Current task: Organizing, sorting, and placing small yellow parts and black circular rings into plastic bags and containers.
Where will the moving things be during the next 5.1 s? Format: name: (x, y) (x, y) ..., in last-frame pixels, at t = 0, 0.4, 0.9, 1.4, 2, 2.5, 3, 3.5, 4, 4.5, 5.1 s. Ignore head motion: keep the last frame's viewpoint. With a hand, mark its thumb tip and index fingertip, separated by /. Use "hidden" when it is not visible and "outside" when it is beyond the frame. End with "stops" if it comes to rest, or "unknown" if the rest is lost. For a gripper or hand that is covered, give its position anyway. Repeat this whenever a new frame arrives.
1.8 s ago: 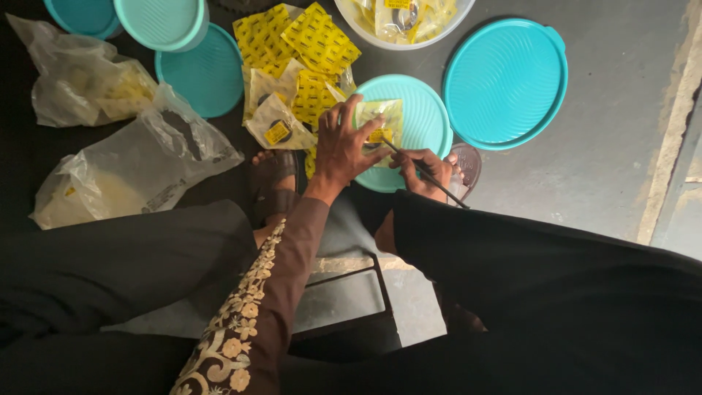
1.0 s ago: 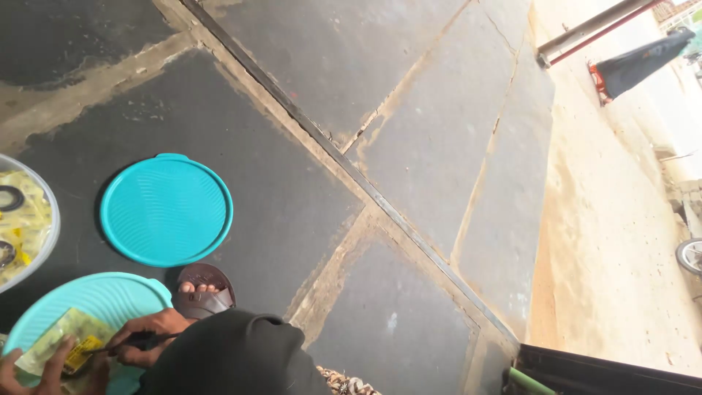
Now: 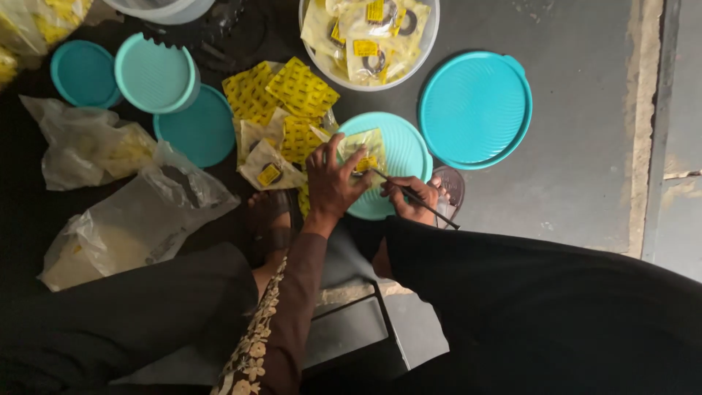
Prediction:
thin dark metal tool: (416, 199) (421, 192) (422, 189) (423, 189) (423, 185) (422, 191) (422, 186) (421, 193) (421, 189) (431, 182) (433, 183)
yellow packet with black ring: (362, 154) (374, 145) (375, 142) (376, 142) (375, 138) (375, 145) (375, 138) (375, 146) (376, 141) (374, 149) (456, 2)
left hand: (370, 174)/(364, 147) (381, 166)/(376, 140) (382, 165)/(377, 139) (383, 165)/(377, 139) (381, 162)/(378, 136) (382, 162)/(378, 136) (381, 164)/(377, 138) (381, 164)/(377, 138) (382, 165)/(378, 138) (384, 164)/(374, 143) (361, 64)/(343, 45)
right hand: (391, 187)/(389, 181) (398, 181)/(398, 174) (399, 178)/(398, 172) (399, 176)/(398, 171) (400, 175)/(399, 169) (400, 176)/(398, 171) (398, 176)/(396, 171) (400, 179)/(397, 173) (399, 176)/(398, 171) (418, 167)/(419, 163) (423, 170)/(424, 166)

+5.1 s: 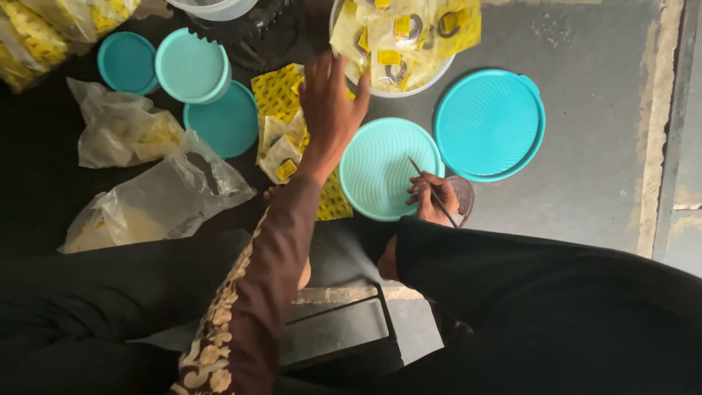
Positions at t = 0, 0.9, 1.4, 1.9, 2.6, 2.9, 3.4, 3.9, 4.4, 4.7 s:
thin dark metal tool: (432, 192) (436, 197) (435, 197) (434, 197) (415, 194) (426, 190) (431, 187) (429, 194) stops
yellow packet with black ring: (453, 25) (440, 78) (386, 154) (385, 154) (384, 154) (383, 155) (378, 156) (396, 94) (395, 51) (395, 51)
left hand: (366, 78)/(350, 61) (420, 117)/(421, 97) (381, 167)/(379, 143) (380, 164)/(379, 134) (379, 163)/(378, 135) (380, 165)/(379, 137) (381, 170)/(375, 148) (395, 114)/(383, 77) (315, 148)/(318, 138) (322, 125)/(318, 124)
right hand: (423, 180)/(424, 176) (424, 183)/(425, 178) (425, 182)/(426, 178) (421, 180)/(421, 178) (401, 182)/(400, 177) (412, 174)/(410, 168) (421, 175)/(422, 167) (419, 181)/(420, 175) stops

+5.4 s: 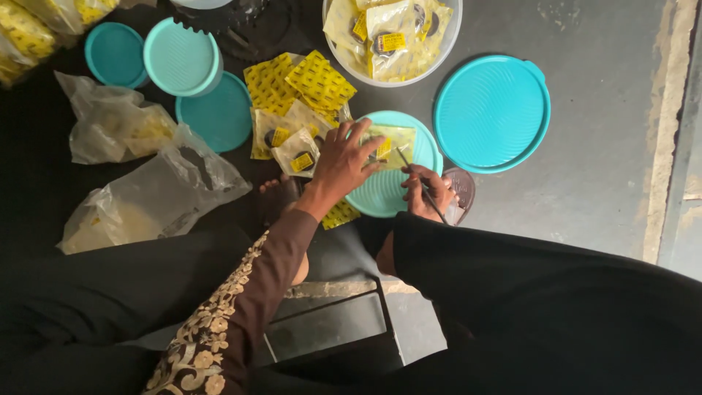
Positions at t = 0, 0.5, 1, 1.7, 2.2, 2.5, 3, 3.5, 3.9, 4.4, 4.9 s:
left hand: (377, 166)/(382, 136) (369, 151)/(378, 135) (379, 159)/(391, 137) (379, 149)/(393, 140) stops

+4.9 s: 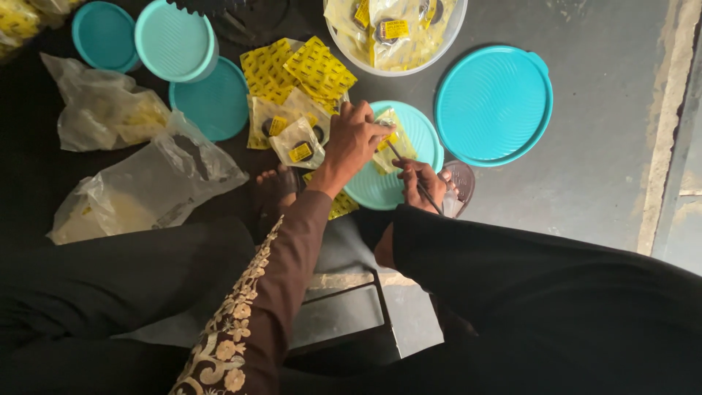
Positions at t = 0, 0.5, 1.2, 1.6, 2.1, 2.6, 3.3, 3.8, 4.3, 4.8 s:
thin dark metal tool: (416, 179) (413, 177) (410, 176) (410, 177) (410, 177) (410, 176) (410, 175) (410, 176) (429, 174) (431, 175)
small yellow packet with ring: (391, 139) (391, 138) (390, 137) (392, 139) (391, 138) (391, 138) (392, 138) (393, 140) (395, 138) (403, 121)
left hand: (381, 140)/(395, 130) (382, 139)/(395, 130) (381, 138)/(394, 129) (382, 140)/(395, 131) (381, 139)/(395, 129) (383, 139)/(395, 130) (383, 139)/(396, 130) (384, 139)/(395, 131) (387, 147)/(393, 119) (387, 119)/(390, 84)
right hand: (408, 165)/(402, 163) (406, 164)/(402, 162) (403, 165)/(401, 162) (403, 167)/(400, 162) (403, 164)/(401, 160) (403, 164)/(401, 161) (404, 164)/(402, 161) (403, 165)/(402, 165) (430, 160)/(425, 156) (430, 163)/(426, 159)

